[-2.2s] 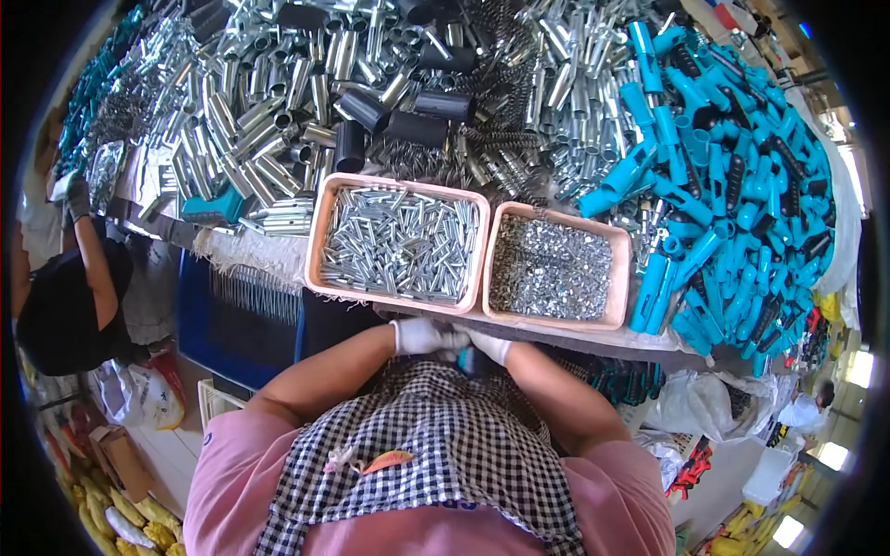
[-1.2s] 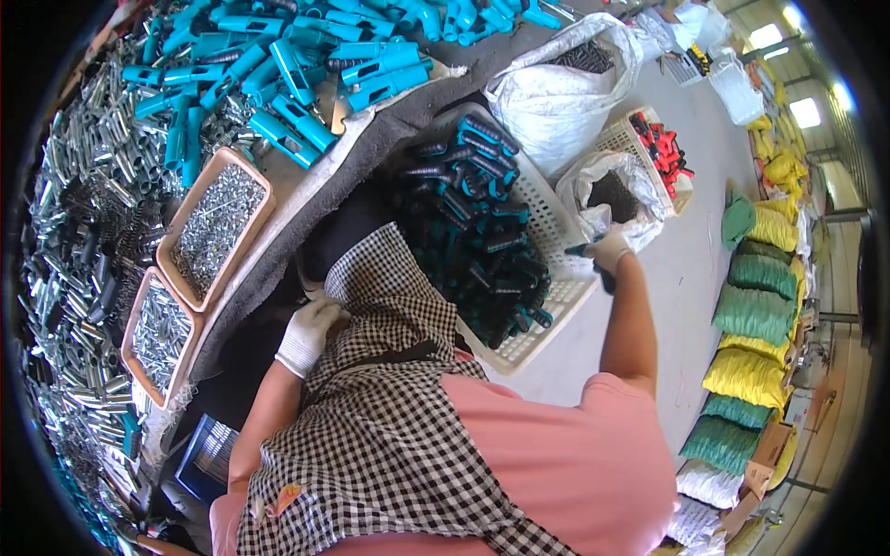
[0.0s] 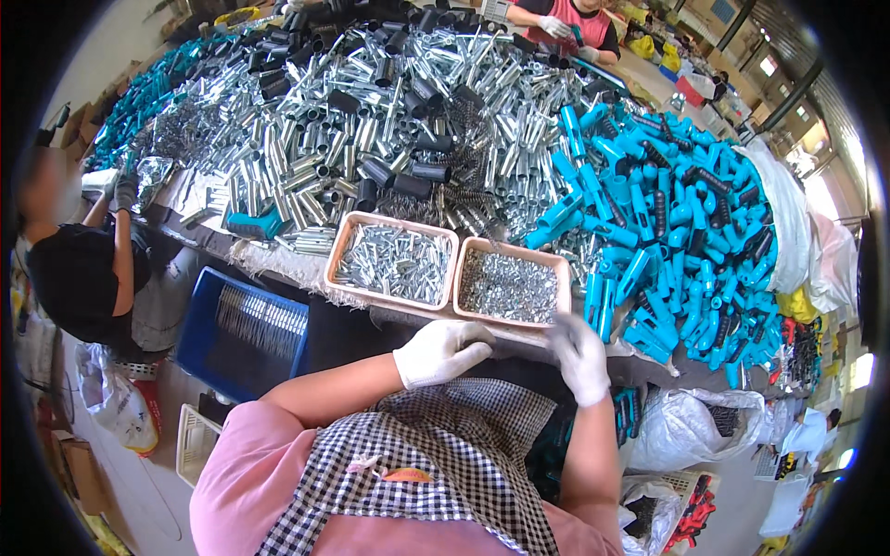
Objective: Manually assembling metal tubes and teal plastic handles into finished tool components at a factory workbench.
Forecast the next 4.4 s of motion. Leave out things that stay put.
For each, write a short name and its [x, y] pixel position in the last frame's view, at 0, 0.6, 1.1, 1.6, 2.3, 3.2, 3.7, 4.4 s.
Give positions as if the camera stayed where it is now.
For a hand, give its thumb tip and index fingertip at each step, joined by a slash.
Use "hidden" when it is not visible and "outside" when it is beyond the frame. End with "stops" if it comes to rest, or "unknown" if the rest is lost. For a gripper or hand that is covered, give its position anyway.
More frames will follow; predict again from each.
slotted silver metal tube: hidden hidden hidden [520, 250] hidden [437, 356] [433, 355] [428, 353]
left hand: [486, 351]/[488, 346] [448, 304]/[452, 300] [456, 317]/[459, 313] [455, 279]/[463, 267] [473, 375]/[470, 357] [431, 380]/[440, 355] [417, 374]/[427, 359] [372, 327]/[386, 327]
right hand: [555, 334]/[556, 319] [521, 174]/[552, 156] [523, 167]/[537, 170] [537, 252]/[528, 254] [468, 376]/[472, 327] [433, 376]/[442, 331] [441, 382]/[436, 346] [420, 350]/[425, 319]

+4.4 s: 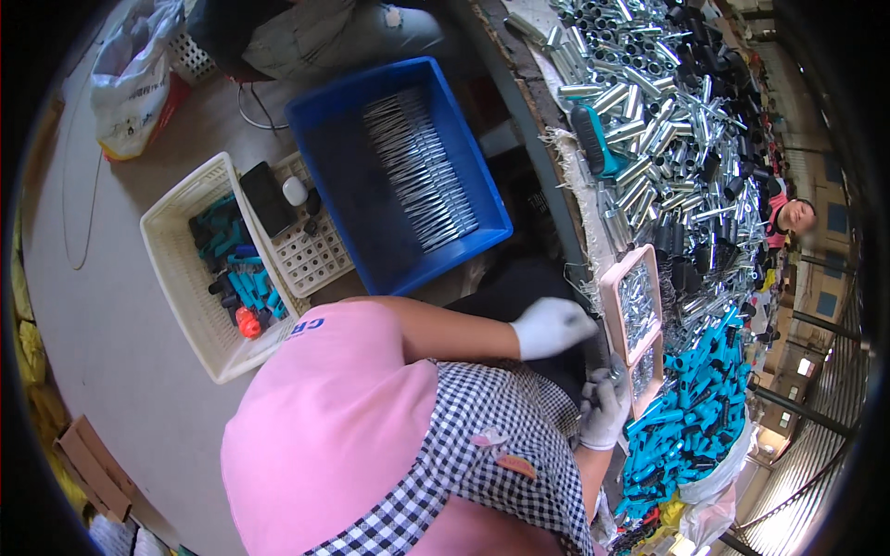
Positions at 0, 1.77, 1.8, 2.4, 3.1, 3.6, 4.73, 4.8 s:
slotted silver metal tube: [601, 381] [613, 440] [612, 442] [608, 448] [648, 410] [572, 413] [610, 415] [616, 411]
blue plastic bin: [399, 177] [387, 171] stops
left hand: [587, 328]/[581, 327] [502, 256]/[485, 196] [496, 252]/[475, 194] [467, 267]/[431, 211] [551, 360]/[549, 348] [581, 394]/[580, 388] [678, 278]/[688, 263] [657, 317]/[668, 300]
right hand: [606, 379]/[612, 355] [628, 437]/[625, 430] [628, 437]/[624, 433] [621, 445]/[618, 432] [633, 420]/[638, 410] [569, 426]/[570, 403] [605, 424]/[612, 416] [609, 423]/[617, 417]

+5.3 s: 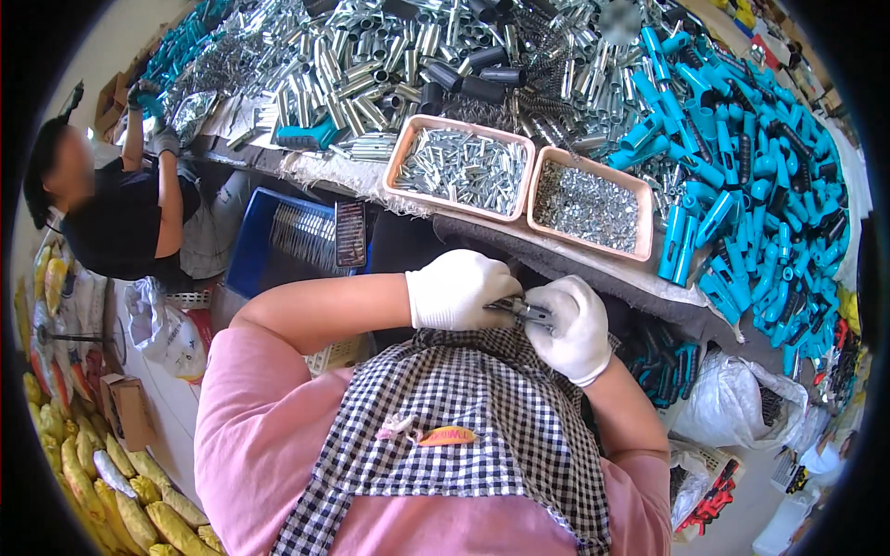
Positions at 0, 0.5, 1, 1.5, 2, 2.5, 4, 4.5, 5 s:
slotted silver metal tube: [528, 311] [501, 323] [476, 290] [507, 288] [503, 292] [518, 311] [599, 315] [620, 326] [594, 326]
teal plastic housing: [687, 250] [687, 250] [687, 250] [687, 250] [687, 250] [687, 250] [687, 250] [631, 257] [559, 267]
thin metal rod: hidden hidden hidden hidden [312, 239] [437, 251] hidden hidden hidden
left hand: [505, 331]/[507, 297] [498, 345]/[484, 322] [379, 239]/[379, 229] [331, 238]/[328, 238] [313, 231]/[318, 233] [417, 228]/[415, 224] [614, 252]/[617, 257] [663, 260]/[668, 260] [531, 269]/[545, 235]
right hand: [533, 320]/[530, 295] [507, 333]/[499, 288] [480, 309]/[483, 283] [506, 307]/[511, 288] [502, 308]/[513, 287] [520, 327]/[532, 308] [590, 332]/[610, 313] [613, 345]/[628, 328] [582, 334]/[597, 315]

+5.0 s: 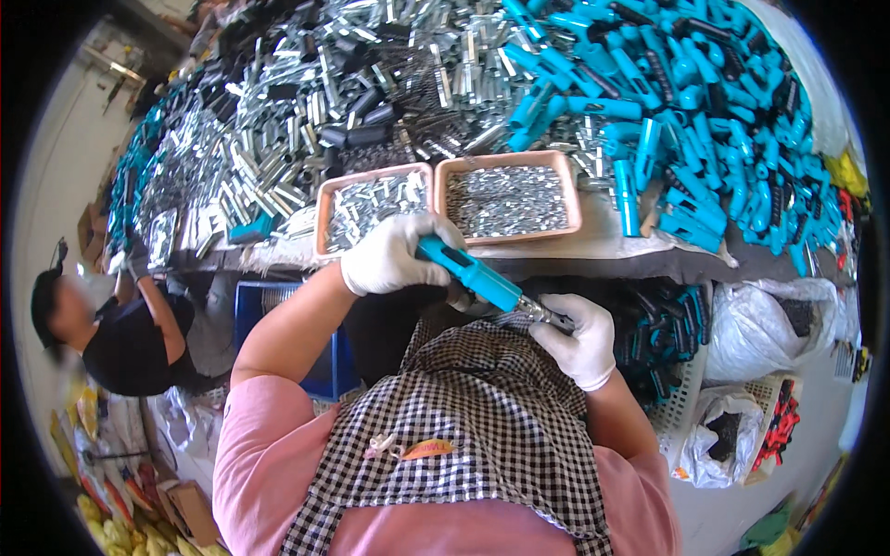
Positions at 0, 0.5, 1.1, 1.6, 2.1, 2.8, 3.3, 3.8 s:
slotted silver metal tube: [544, 316] [441, 327] [461, 286] hidden hidden hidden hidden hidden
teal plastic housing: [473, 274] [459, 332] [466, 287] [470, 315] [468, 332] [487, 329] [503, 290] [508, 288]
left hand: [448, 285]/[452, 248] [436, 349]/[444, 320] [401, 223]/[399, 223] [447, 305]/[441, 302] [453, 347]/[454, 311] [472, 344]/[471, 312] [491, 228]/[498, 211] [493, 260]/[488, 242]
right hand: [533, 327]/[544, 303] [451, 357]/[457, 310] [474, 313]/[487, 290] [463, 329]/[476, 307] [468, 354]/[474, 321] [500, 349]/[503, 317] [528, 329]/[535, 288] [527, 320]/[535, 283]

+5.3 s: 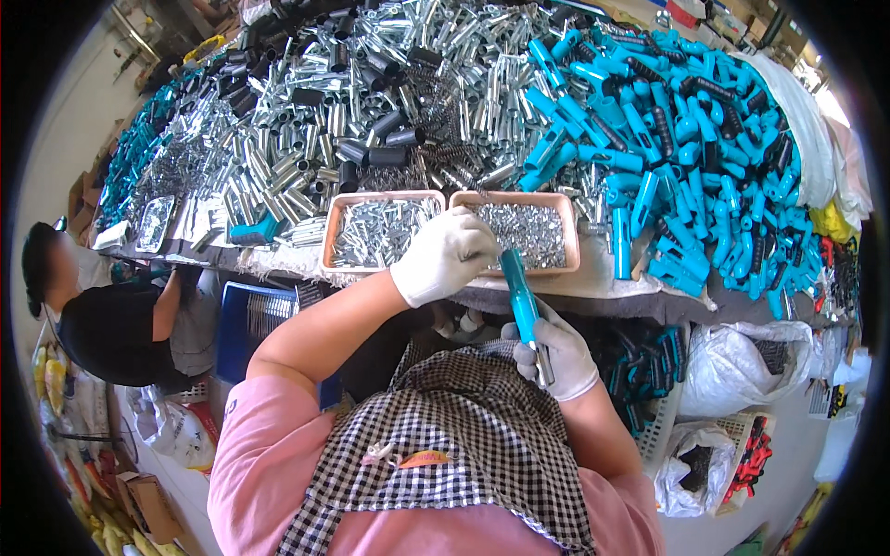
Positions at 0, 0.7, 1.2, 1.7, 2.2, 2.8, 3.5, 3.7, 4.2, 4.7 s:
slotted silver metal tube: [542, 364] [518, 383] [511, 366] [541, 364] [553, 368] [537, 376] [529, 362] [527, 357] [522, 347] [502, 380]
teal plastic housing: [520, 295] [487, 340] [473, 320] [513, 293] [534, 299] [519, 326] [483, 350] [472, 345] [508, 275] [473, 326]
black plastic sleeve: [405, 138] [405, 138] [405, 138] [405, 138] [405, 138] [405, 138] [405, 138] [405, 138] [425, 193] [452, 271]
left hand: [491, 264]/[492, 257] [462, 336]/[465, 312] [449, 326]/[464, 289] [480, 238]/[486, 229] [494, 249]/[487, 239] [507, 321]/[510, 305] [455, 367]/[453, 342] [451, 363]/[448, 340] [415, 133]/[382, 143] [446, 253]/[451, 237]
right hand: [537, 319]/[516, 297] [495, 359]/[479, 318] [486, 340]/[465, 312] [530, 323]/[508, 294] [552, 323]/[529, 303] [529, 334]/[502, 311] [493, 381]/[491, 337] [483, 378]/[485, 317] [525, 298]/[507, 278] [499, 331]/[465, 316]

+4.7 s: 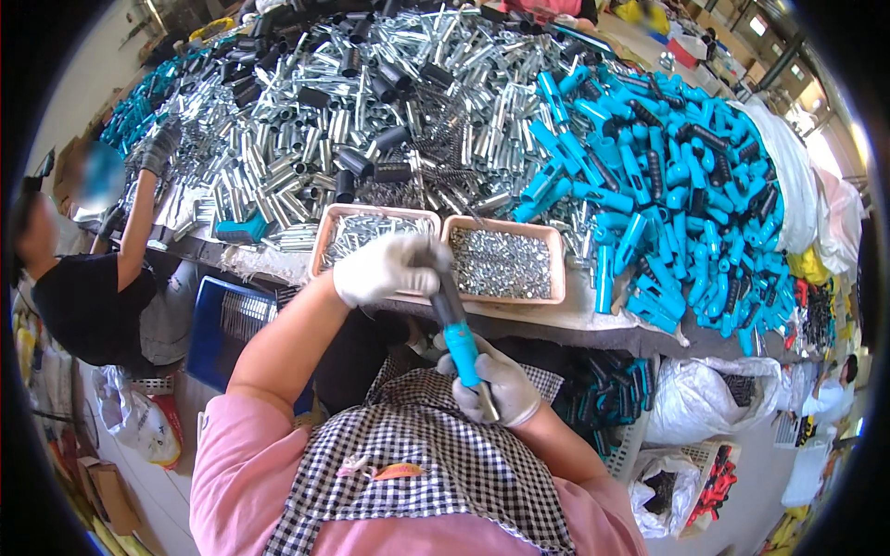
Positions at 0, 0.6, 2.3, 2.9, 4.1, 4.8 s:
slotted silver metal tube: [485, 402] [422, 406] [439, 425] stops
teal plastic housing: [460, 349] [426, 372] [439, 391] [451, 393] [437, 400] [439, 394]
black plastic sleeve: [444, 295] [428, 328] [438, 345] [453, 340] [431, 350] [436, 346]
flat metal blade tool: hidden [459, 320] hidden hidden [449, 369] [452, 373]
left hand: [441, 277]/[445, 261] [437, 311]/[456, 326] [445, 379]/[446, 312] [459, 376]/[450, 307] [442, 385]/[426, 318] [448, 377]/[433, 321]
right hand: [487, 356]/[451, 339] [477, 334]/[475, 314] [609, 294]/[620, 291] [632, 293]/[637, 275] [453, 402]/[453, 374] [454, 412]/[449, 386]

